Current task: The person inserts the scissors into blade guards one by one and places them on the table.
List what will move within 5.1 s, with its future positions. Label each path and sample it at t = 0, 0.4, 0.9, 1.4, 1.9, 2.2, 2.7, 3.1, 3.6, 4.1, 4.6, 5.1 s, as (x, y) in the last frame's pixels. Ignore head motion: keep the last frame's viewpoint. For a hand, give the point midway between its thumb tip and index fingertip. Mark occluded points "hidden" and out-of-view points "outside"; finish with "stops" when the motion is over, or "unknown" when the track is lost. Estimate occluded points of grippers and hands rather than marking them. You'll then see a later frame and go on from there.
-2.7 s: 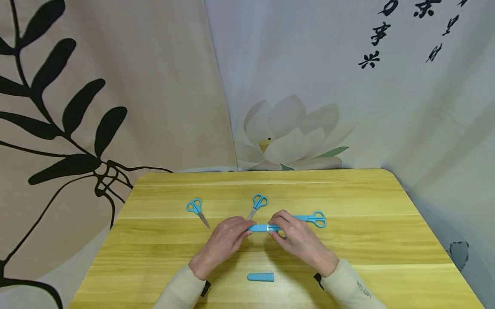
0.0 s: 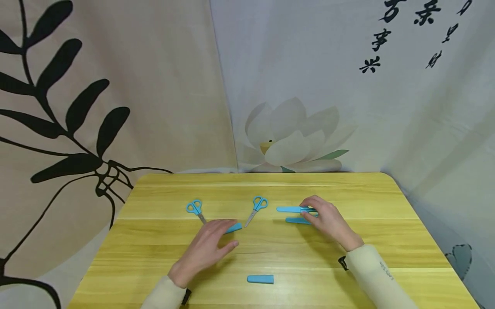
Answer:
blue-handled scissors: (256, 210) (256, 210) (256, 210) (256, 210) (256, 210) (256, 210) (256, 210) (255, 211) (256, 211) (257, 210) (260, 208) (269, 205)
left hand: (233, 232) (228, 233) (226, 233) (225, 232) (220, 232) (217, 233) (213, 236) (213, 237) (215, 237) (214, 234) (225, 230) (231, 227)
right hand: (296, 211) (299, 206) (300, 204) (300, 203) (299, 204) (284, 201) (256, 208) (250, 213) (250, 213) (251, 212) (257, 209) (266, 206)

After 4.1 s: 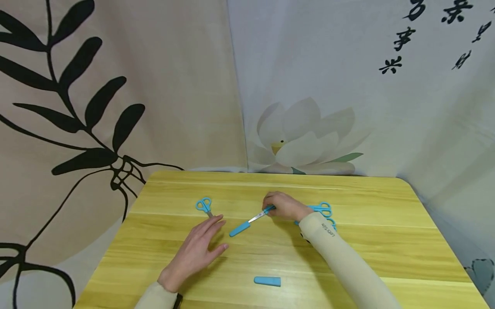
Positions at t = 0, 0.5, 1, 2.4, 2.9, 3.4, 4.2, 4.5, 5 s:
blue-handled scissors: (266, 211) (270, 209) (279, 207) (291, 218) (293, 219) (291, 221) (289, 224) (286, 227) (282, 227)
left hand: (223, 233) (234, 229) (240, 227) (239, 230) (237, 228) (238, 224) (242, 224) stops
right hand: (260, 213) (266, 210) (275, 207) (287, 219) (289, 220) (287, 222) (285, 226) (282, 228) (279, 228)

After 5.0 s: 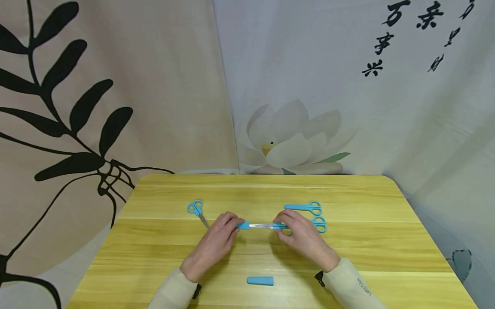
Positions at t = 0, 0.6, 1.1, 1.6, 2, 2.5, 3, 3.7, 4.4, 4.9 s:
blue blade guard: (240, 226) (243, 227) (244, 227) (245, 226) (247, 226) (248, 226) (248, 226) (250, 226) (252, 226) (255, 226)
left hand: (237, 226) (239, 227) (241, 227) (242, 227) (243, 227) (244, 226) (244, 226) (245, 227) (248, 226) (250, 226)

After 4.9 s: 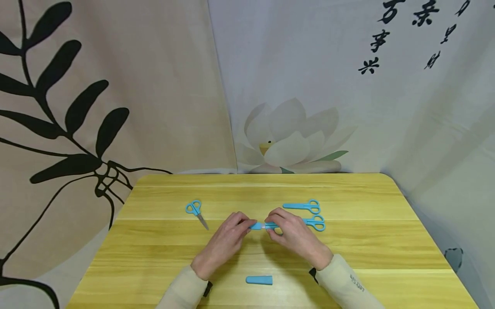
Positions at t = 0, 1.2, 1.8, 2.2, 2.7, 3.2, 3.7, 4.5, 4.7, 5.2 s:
blue-handled scissors: (265, 226) (272, 226) (274, 228) (273, 228) (273, 229) (275, 229) (279, 231) (304, 236) (311, 236) (315, 238)
blue blade guard: (253, 226) (254, 227) (256, 228) (256, 229) (257, 228) (260, 230) (264, 232) (289, 235) (294, 234) (300, 238)
left hand: (248, 226) (245, 228) (247, 228) (247, 229) (249, 229) (252, 231) (257, 233) (252, 231) (248, 231) (239, 233)
right hand: (262, 227) (267, 228) (268, 229) (267, 230) (266, 230) (268, 231) (273, 233) (299, 237) (304, 236) (308, 240)

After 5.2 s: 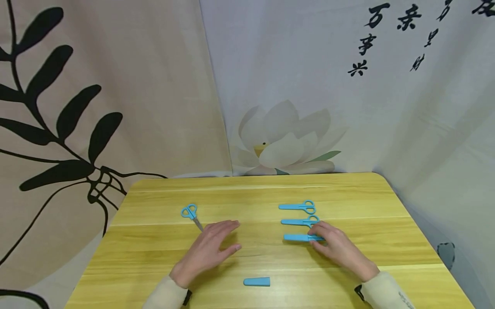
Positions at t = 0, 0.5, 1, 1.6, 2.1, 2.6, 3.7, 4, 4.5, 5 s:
blue-handled scissors: (194, 218) (194, 218) (194, 218) (194, 218) (194, 218) (194, 218) (201, 215) (202, 215) (208, 214) (219, 204)
left hand: (236, 235) (227, 236) (214, 239) (192, 242) (179, 243) (171, 243) (168, 246) (171, 246) (175, 244) (188, 242)
right hand: (304, 239) (303, 241) (303, 243) (280, 231) (232, 227) (196, 229) (198, 220) (199, 218) (204, 215) (215, 205)

